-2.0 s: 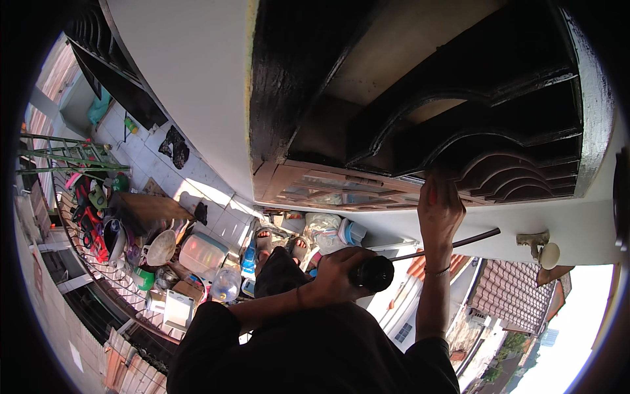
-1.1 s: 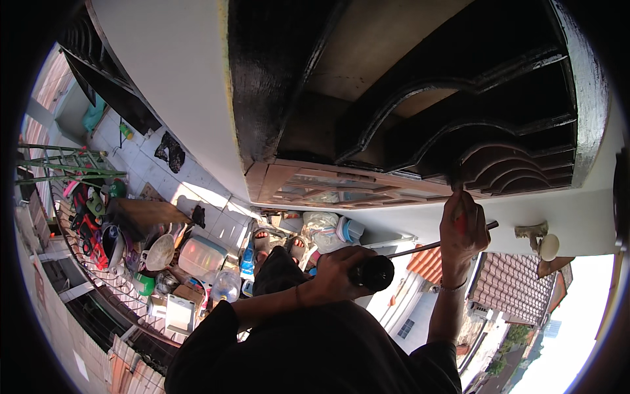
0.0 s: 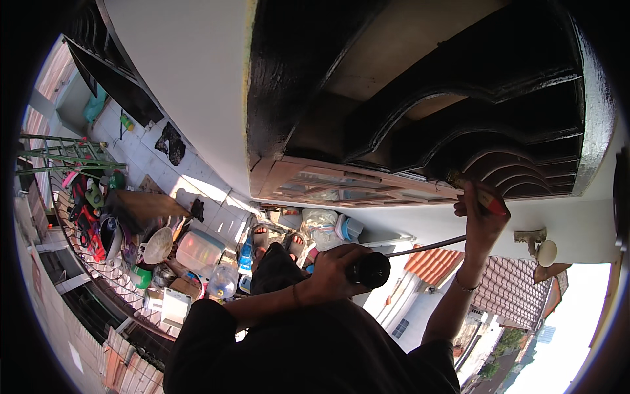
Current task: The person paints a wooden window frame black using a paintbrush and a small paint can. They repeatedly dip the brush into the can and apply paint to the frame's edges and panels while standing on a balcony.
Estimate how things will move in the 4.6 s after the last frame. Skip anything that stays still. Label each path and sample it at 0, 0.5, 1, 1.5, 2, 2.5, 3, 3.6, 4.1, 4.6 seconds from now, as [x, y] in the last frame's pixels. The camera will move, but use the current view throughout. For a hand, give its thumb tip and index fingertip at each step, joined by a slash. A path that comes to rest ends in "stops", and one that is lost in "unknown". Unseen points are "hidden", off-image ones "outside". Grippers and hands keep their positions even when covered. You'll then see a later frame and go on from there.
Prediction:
paintbrush with red-tipped wooden handle: [474, 191] [470, 178] [459, 178] [455, 173] [460, 163] [468, 166] [459, 190] [449, 186] [473, 169] [522, 232]
small can of black paint: [370, 270] [371, 269] [373, 271] [373, 269] [373, 269] [373, 270] [371, 270] [371, 269] [359, 267] [351, 257]
left hand: [370, 285]/[373, 252] [371, 285]/[372, 252] [372, 284]/[374, 253] [373, 284]/[373, 253] [372, 283]/[373, 253] [372, 285]/[372, 252] [369, 286]/[371, 252] [371, 286]/[373, 253] [363, 282]/[365, 252] [363, 272]/[355, 248]
right hand: [469, 183]/[470, 179] [459, 166]/[462, 170] [447, 169]/[452, 173] [444, 163]/[447, 164] [448, 152]/[452, 149] [458, 149]/[463, 147] [449, 178]/[454, 177] [444, 173]/[449, 172] [475, 159]/[483, 157] [521, 234]/[516, 244]

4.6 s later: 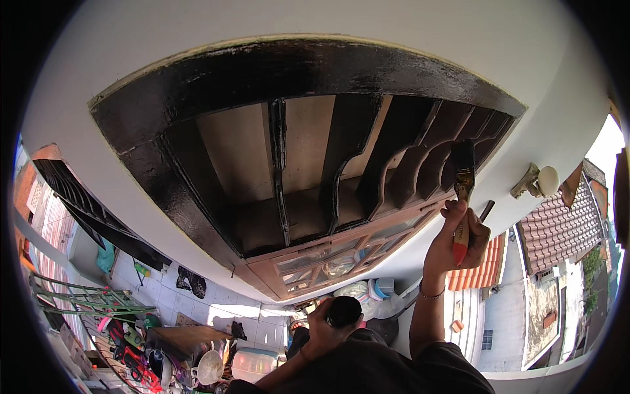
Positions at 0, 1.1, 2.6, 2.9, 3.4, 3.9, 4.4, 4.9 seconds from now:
paintbrush with red-tipped wooden handle: [462, 202] [386, 195] [443, 169] [434, 193] [443, 192] [433, 171] [427, 180] [435, 171]
small can of black paint: [344, 311] [314, 309] [343, 309] [337, 307] [338, 304] [333, 305] [325, 307] [320, 306]
left hand: [360, 318]/[344, 303] [333, 307]/[320, 298] [363, 309]/[346, 302] [361, 306]/[345, 300] [360, 303]/[343, 296] [355, 305]/[338, 297] [345, 306]/[331, 298] [341, 307]/[330, 298]
right hand: [461, 205]/[463, 216] [369, 201]/[391, 190] [439, 181]/[454, 171] [429, 195]/[441, 183] [440, 188]/[448, 183] [432, 174]/[438, 179] [423, 177]/[431, 175] [436, 175]/[443, 177]

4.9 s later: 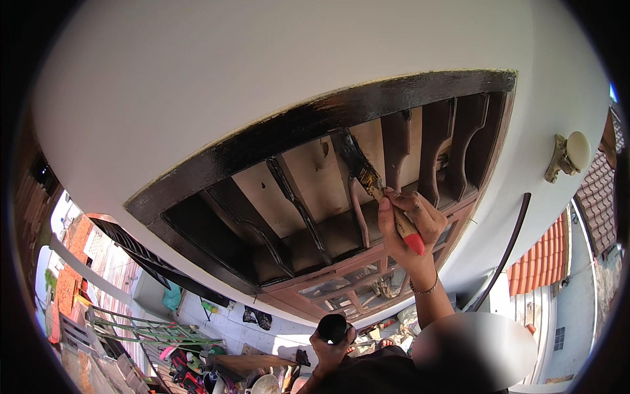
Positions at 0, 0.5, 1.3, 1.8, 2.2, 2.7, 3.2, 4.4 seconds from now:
paintbrush with red-tipped wooden handle: [383, 197] [396, 208] [397, 206] [383, 219] [344, 191] [397, 184] [373, 159] [371, 152]
small can of black paint: [332, 329] [331, 334] [342, 334] stops
left hand: [352, 330]/[342, 321] [353, 333]/[343, 324] [361, 334]/[352, 326] stops
right hand: [387, 200]/[393, 201] [395, 204]/[399, 200] [392, 211]/[400, 208] [381, 221]/[389, 216] [327, 205]/[346, 183] [388, 187]/[400, 184] [373, 161]/[371, 155] [369, 152]/[369, 152]

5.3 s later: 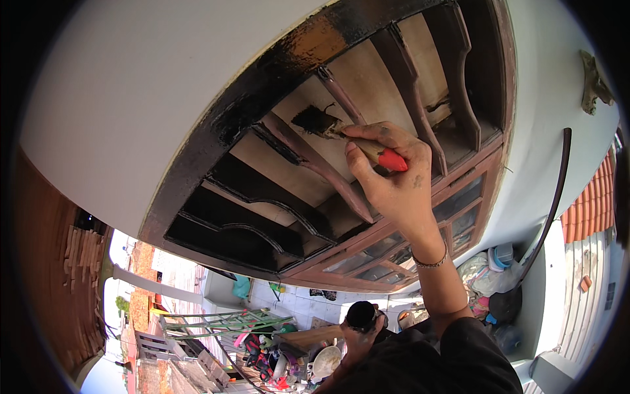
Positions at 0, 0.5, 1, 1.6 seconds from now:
paintbrush with red-tipped wooden handle: [348, 138] [322, 126] [334, 163] [383, 151]
right hand: [347, 145]/[351, 130] [325, 135]/[326, 123] [344, 162]/[347, 149] [387, 166]/[392, 150]

